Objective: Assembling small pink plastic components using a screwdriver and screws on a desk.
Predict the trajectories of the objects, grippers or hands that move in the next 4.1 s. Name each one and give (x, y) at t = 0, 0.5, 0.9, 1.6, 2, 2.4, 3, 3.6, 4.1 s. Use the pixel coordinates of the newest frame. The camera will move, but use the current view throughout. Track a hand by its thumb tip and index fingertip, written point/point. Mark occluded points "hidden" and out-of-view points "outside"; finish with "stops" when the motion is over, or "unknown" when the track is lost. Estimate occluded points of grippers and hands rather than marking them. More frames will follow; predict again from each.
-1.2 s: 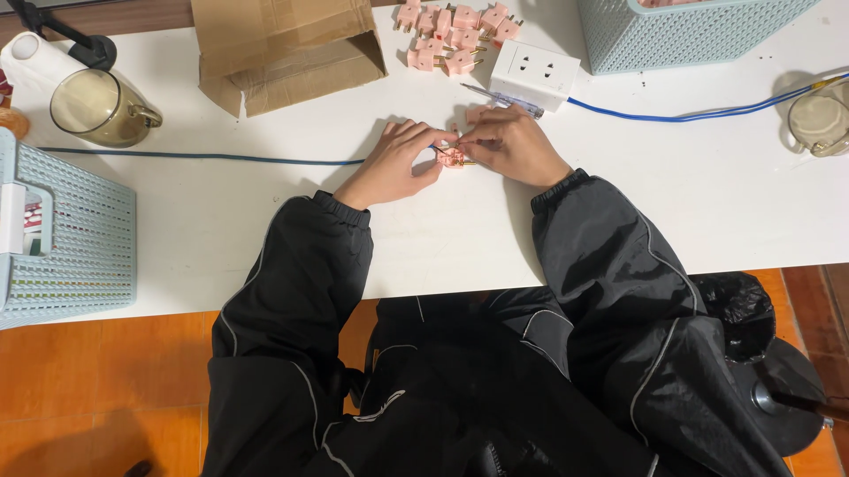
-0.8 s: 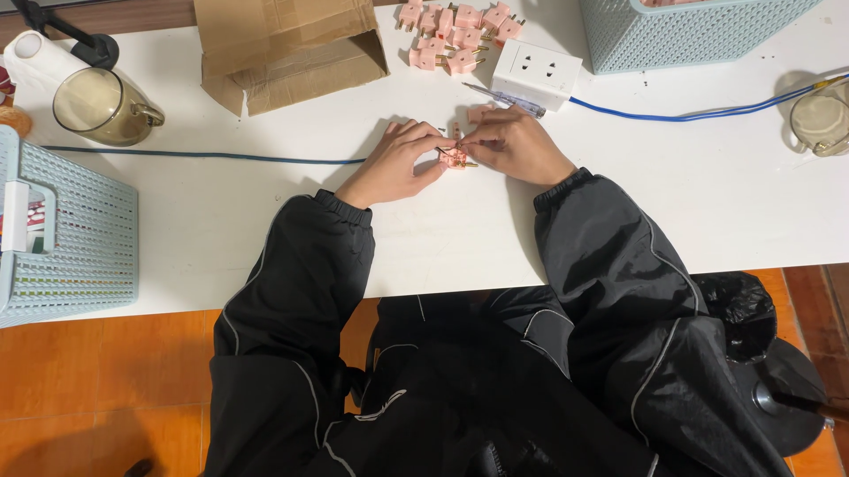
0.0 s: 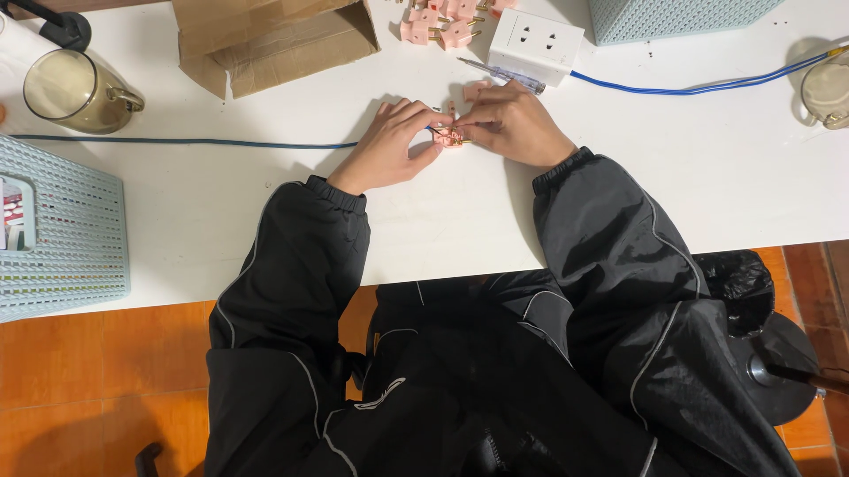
right hand: (459, 135)/(456, 125) (464, 134)/(459, 129) (465, 133)/(460, 127) (466, 131)/(462, 125) (460, 133)/(462, 128) (458, 132)/(459, 126) (460, 133)/(461, 130) (522, 79)/(531, 50) (521, 90)/(527, 75)

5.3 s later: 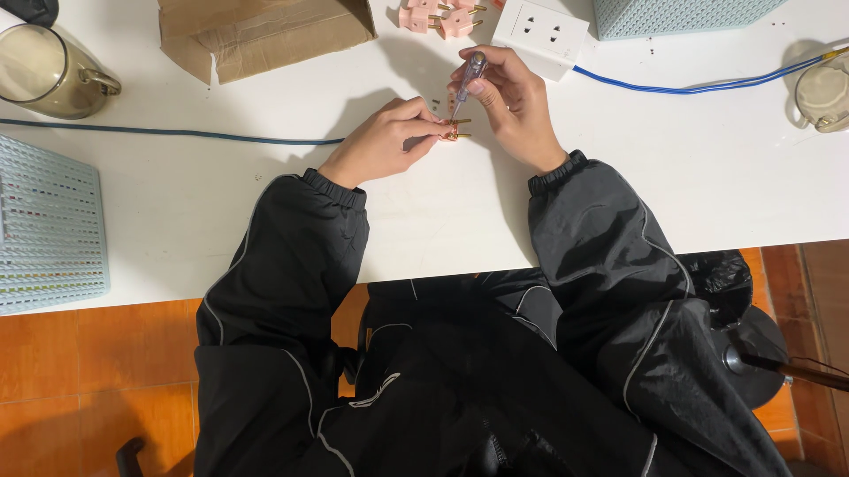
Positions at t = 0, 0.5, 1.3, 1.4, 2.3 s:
left hand: (438, 138)/(455, 132) (433, 137)/(435, 127) (442, 141)/(442, 107) stops
right hand: (469, 80)/(465, 59) (462, 89)/(457, 60) (459, 89)/(443, 60) (455, 91)/(450, 57) (462, 89)/(449, 57)

